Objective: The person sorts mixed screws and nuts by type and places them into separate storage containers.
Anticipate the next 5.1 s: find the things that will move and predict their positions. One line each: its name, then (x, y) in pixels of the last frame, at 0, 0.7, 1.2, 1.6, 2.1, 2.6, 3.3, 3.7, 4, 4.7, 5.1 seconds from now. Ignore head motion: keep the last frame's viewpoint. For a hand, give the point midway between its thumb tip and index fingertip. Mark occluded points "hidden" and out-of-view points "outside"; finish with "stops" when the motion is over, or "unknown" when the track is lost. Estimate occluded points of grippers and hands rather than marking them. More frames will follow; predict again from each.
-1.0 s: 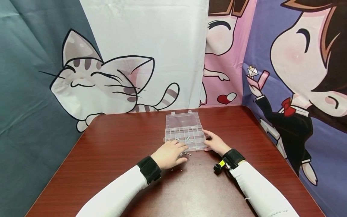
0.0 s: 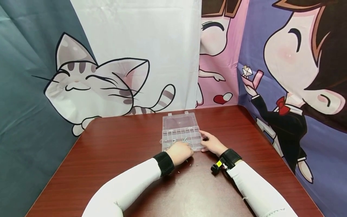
long silver screw: (191, 154) (193, 148) (191, 129) (190, 131) (189, 136) hidden hidden hidden hidden hidden hidden
medium silver screw: hidden hidden (180, 157) (180, 157) (180, 157) (180, 157) (180, 157) (180, 157) (182, 156) (184, 155) (178, 138)
left hand: (185, 156) (186, 151) (182, 135) (184, 134) (184, 137) (184, 137) (176, 150) (175, 155) (175, 157) (176, 158) (171, 141)

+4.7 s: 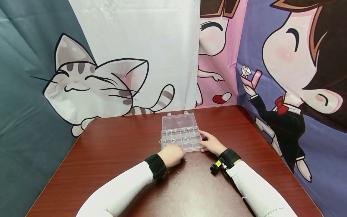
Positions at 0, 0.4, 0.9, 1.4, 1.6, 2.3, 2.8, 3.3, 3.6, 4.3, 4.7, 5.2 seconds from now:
medium silver screw: (183, 155) (178, 138) (177, 135) (176, 137) hidden hidden hidden hidden hidden hidden hidden hidden
large silver washer: (171, 159) (171, 159) (171, 159) (171, 159) (171, 159) hidden hidden (170, 159) (171, 158) (172, 158) (172, 157) (184, 137)
left hand: (176, 158) (171, 141) (170, 136) (171, 137) (172, 136) (173, 146) (168, 152) (164, 161) (164, 160) (165, 160) (165, 158) (180, 138)

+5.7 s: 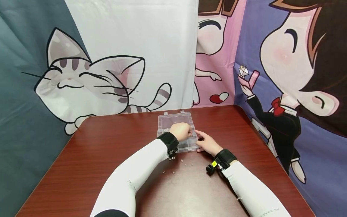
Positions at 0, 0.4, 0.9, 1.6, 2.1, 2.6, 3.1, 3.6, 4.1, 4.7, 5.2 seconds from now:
flat silver washer: (173, 158) (173, 158) (173, 158) (173, 158) (173, 158) (173, 157) (175, 157) (176, 157) (187, 135) (194, 130) (191, 132)
left hand: (185, 135) (184, 136) (187, 136) (166, 148) (164, 159) (167, 159) (167, 159) (168, 160) (180, 138) (187, 133) (185, 134)

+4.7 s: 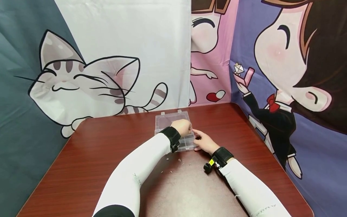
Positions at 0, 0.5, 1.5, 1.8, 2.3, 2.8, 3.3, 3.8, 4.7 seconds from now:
small silver nut: (168, 159) (168, 159) (168, 159) (168, 159) (167, 160) (167, 159) (166, 160) (159, 149) (158, 135)
left hand: (184, 133) (182, 133) (163, 147) (157, 158) (160, 163) (160, 163) (158, 162) (153, 152) (150, 140)

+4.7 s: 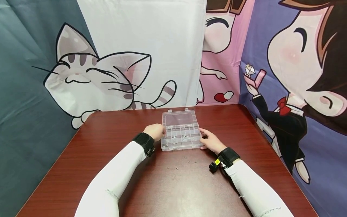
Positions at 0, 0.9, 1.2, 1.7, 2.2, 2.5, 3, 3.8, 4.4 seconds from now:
tiny silver screw: (168, 168) (168, 168) (168, 168) (168, 168) (167, 168) (169, 167) (171, 164) (181, 142) (190, 142)
left hand: (158, 136) (165, 135) (168, 141) (165, 152) (160, 169) (161, 168) (163, 167) (173, 143) (183, 141)

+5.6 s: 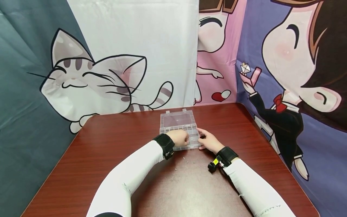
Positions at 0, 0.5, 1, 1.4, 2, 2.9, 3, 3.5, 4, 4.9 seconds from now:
tiny silver screw: (176, 169) (176, 169) (176, 169) (176, 169) (176, 168) (181, 168) (182, 161) (186, 143) (185, 142) hidden
left hand: (182, 143) (182, 141) (179, 148) (174, 160) (170, 171) (173, 165) (175, 159) (179, 143) (179, 143) (179, 150)

